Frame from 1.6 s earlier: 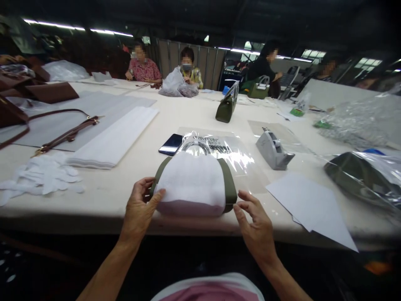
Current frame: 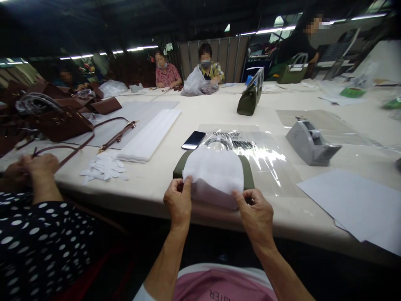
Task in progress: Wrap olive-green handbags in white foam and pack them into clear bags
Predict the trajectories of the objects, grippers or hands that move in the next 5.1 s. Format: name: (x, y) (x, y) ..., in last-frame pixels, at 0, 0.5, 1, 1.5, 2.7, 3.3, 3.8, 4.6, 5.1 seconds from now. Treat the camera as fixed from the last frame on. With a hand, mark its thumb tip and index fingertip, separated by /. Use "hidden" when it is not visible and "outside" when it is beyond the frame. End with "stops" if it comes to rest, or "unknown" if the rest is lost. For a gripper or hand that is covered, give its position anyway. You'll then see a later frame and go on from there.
olive-green handbag wrapped in white foam: (214, 174) (216, 169) (212, 168) (211, 165) (210, 158) hidden hidden (206, 163) (201, 165)
strip of clear tape: hidden hidden hidden hidden hidden hidden (332, 154) (193, 180) (181, 181)
left hand: (191, 177)/(187, 186) (189, 177)/(176, 171) (186, 178)/(186, 175) (185, 183)/(183, 173) unknown
right hand: (237, 192)/(242, 201) (242, 190)/(247, 197) (233, 183)/(247, 171) (198, 183)/(186, 176) (250, 165)/(244, 159) (330, 131)/(327, 135) (337, 151)/(334, 154) (203, 176)/(201, 178) (186, 177)/(185, 184)

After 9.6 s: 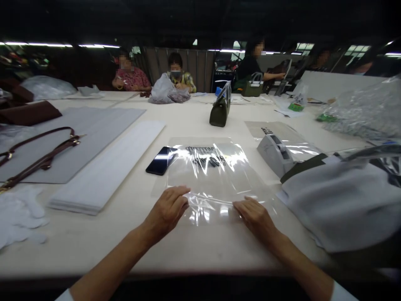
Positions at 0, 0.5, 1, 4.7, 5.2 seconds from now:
olive-green handbag wrapped in white foam: (345, 205) (345, 205) (345, 205) (345, 205) (380, 219)
clear plastic bag with black print: (210, 177) (209, 183) (210, 187) (206, 177) (204, 192)
left hand: (185, 204)/(186, 202) (171, 199)/(171, 205) (201, 230)/(200, 219) (207, 200)/(222, 197) (226, 188)/(222, 190)
right hand: (240, 210)/(231, 205) (238, 228)/(228, 225) (224, 227)/(229, 230) (281, 195)/(265, 171) outside

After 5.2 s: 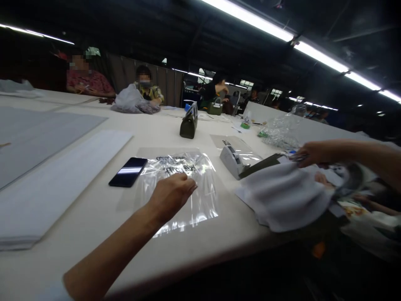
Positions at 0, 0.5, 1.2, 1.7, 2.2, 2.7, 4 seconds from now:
olive-green handbag wrapped in white foam: (288, 196) (260, 216) (217, 246) (224, 229) (223, 219) (222, 209) hidden
clear plastic bag with black print: (179, 188) (183, 187) (192, 183) (183, 183) (187, 181) (177, 181) (193, 192)
left hand: (196, 185)/(193, 189) (205, 185)/(198, 188) (178, 220)/(185, 213) (169, 210)/(171, 211) (167, 210)/(170, 212) (165, 210)/(169, 208) (230, 231)/(238, 216)

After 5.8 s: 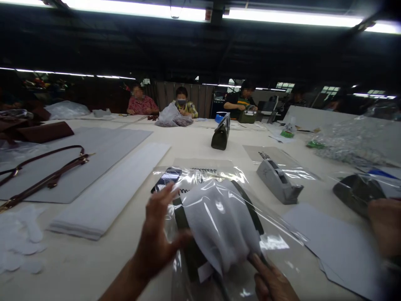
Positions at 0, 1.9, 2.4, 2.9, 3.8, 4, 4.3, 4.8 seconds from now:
olive-green handbag wrapped in white foam: (218, 227) (227, 208) stops
clear plastic bag with black print: (219, 222) (224, 214) (224, 214) (223, 216) (226, 202) (220, 200) (226, 206) (216, 202)
white cardboard sheet with brown back: (338, 247) (370, 239) outside outside (243, 244) (255, 248) (230, 199) (228, 193)
right hand: (251, 255)/(250, 262) outside outside outside (285, 254)/(277, 248) (288, 257)/(283, 250) (256, 214)/(257, 218) (310, 242)/(297, 241)

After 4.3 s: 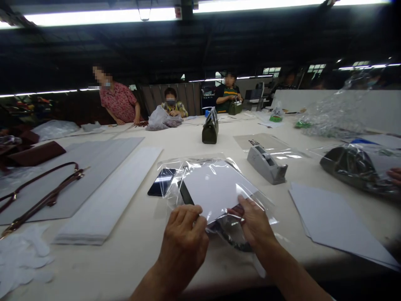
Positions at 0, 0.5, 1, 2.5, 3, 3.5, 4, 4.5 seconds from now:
olive-green handbag wrapped in white foam: (213, 201) (213, 201) (213, 201) (213, 201) (213, 201) (213, 201) (213, 201) (215, 184)
clear plastic bag with black print: (210, 194) (205, 193) (206, 193) (207, 201) (207, 201) (207, 201) (207, 201) (216, 200)
white cardboard sheet with brown back: (216, 188) (215, 183) (215, 183) (215, 183) (215, 183) (215, 183) (215, 183) (211, 168)
white cardboard sheet with brown back: (335, 222) (335, 222) (335, 222) (342, 208) outside outside outside outside
left hand: (203, 229)/(210, 229) (215, 214)/(221, 204) (218, 217)/(221, 204) unknown
right hand: (237, 197)/(240, 200) (285, 212)/(277, 214) (311, 233)/(324, 221) (318, 182)/(320, 182) unknown

